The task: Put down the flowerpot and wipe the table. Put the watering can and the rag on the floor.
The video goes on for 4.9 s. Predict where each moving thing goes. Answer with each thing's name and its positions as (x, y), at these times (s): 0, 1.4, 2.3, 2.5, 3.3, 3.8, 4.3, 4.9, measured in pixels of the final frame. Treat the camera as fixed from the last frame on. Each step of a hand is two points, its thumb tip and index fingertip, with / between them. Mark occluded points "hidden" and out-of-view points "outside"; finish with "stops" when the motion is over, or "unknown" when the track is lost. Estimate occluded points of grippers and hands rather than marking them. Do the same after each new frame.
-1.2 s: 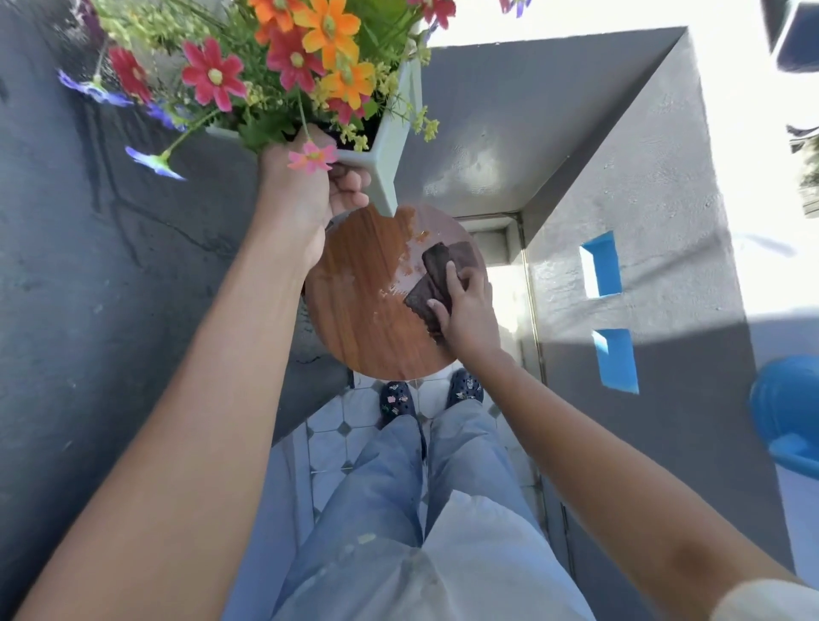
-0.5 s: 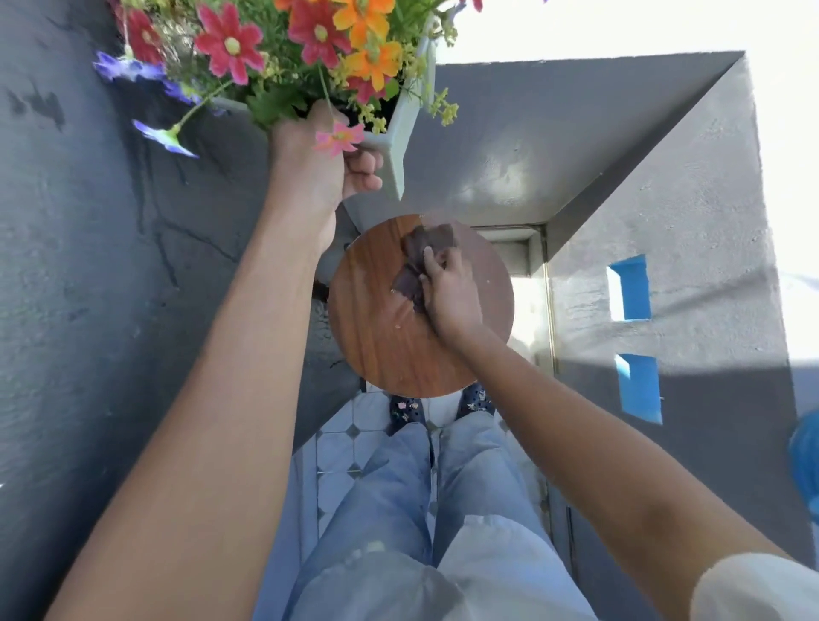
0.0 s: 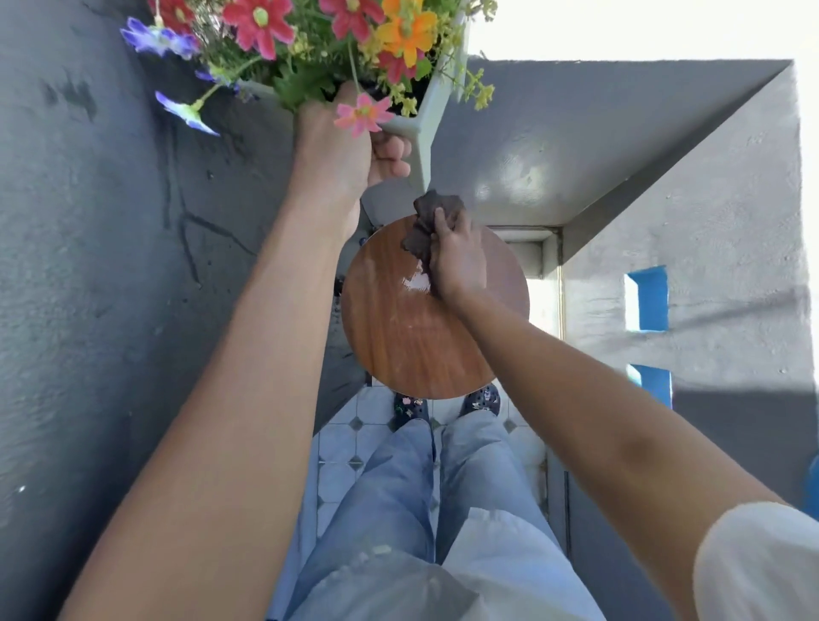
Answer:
white flowerpot with colorful flowers: (333, 51) (417, 228) (473, 333) (477, 338) (477, 338) (477, 338) (477, 338) hidden
dark brown rag: (430, 223) (486, 361) (676, 469) outside outside outside (581, 384) (544, 365)
blue watering can: (814, 487) (814, 487) (814, 487) (814, 487) outside (659, 386) (527, 344) (516, 340)
left hand: (358, 109)/(390, 125) (427, 307)/(448, 323) (578, 419)/(578, 421) (816, 473)/(792, 459) outside outside/(816, 463) (552, 344)/(544, 359) (525, 337)/(515, 341)
right hand: (440, 239)/(442, 211) (498, 385)/(488, 361) (709, 484)/(708, 447) outside outside outside (588, 391)/(593, 381) (552, 368)/(562, 360)

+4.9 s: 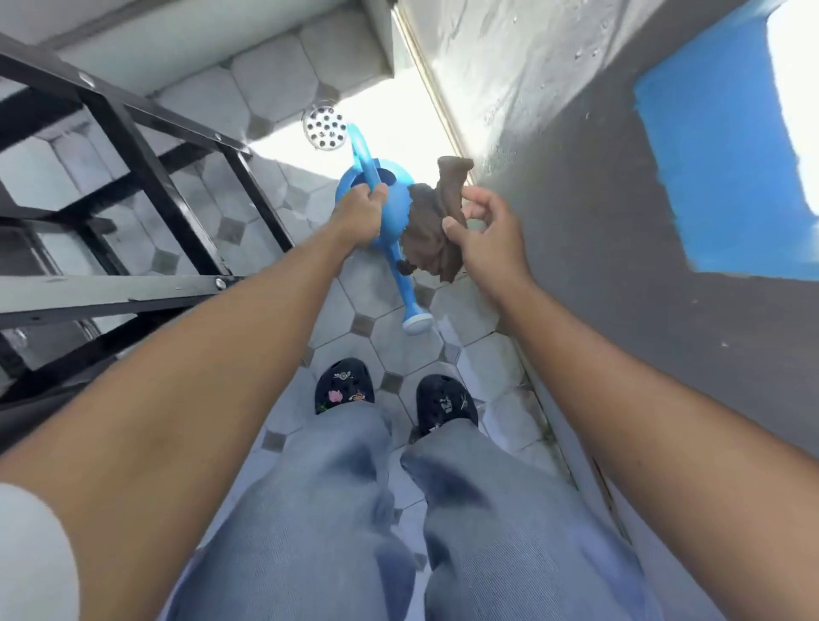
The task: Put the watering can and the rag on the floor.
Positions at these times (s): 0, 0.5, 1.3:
dark brown rag: (434, 224) (401, 199) (377, 200)
left hand: (381, 186)/(374, 207) (386, 181)/(394, 182) (320, 203)/(309, 199)
right hand: (451, 222)/(465, 194) (425, 196)/(405, 169) (424, 205)/(418, 190)

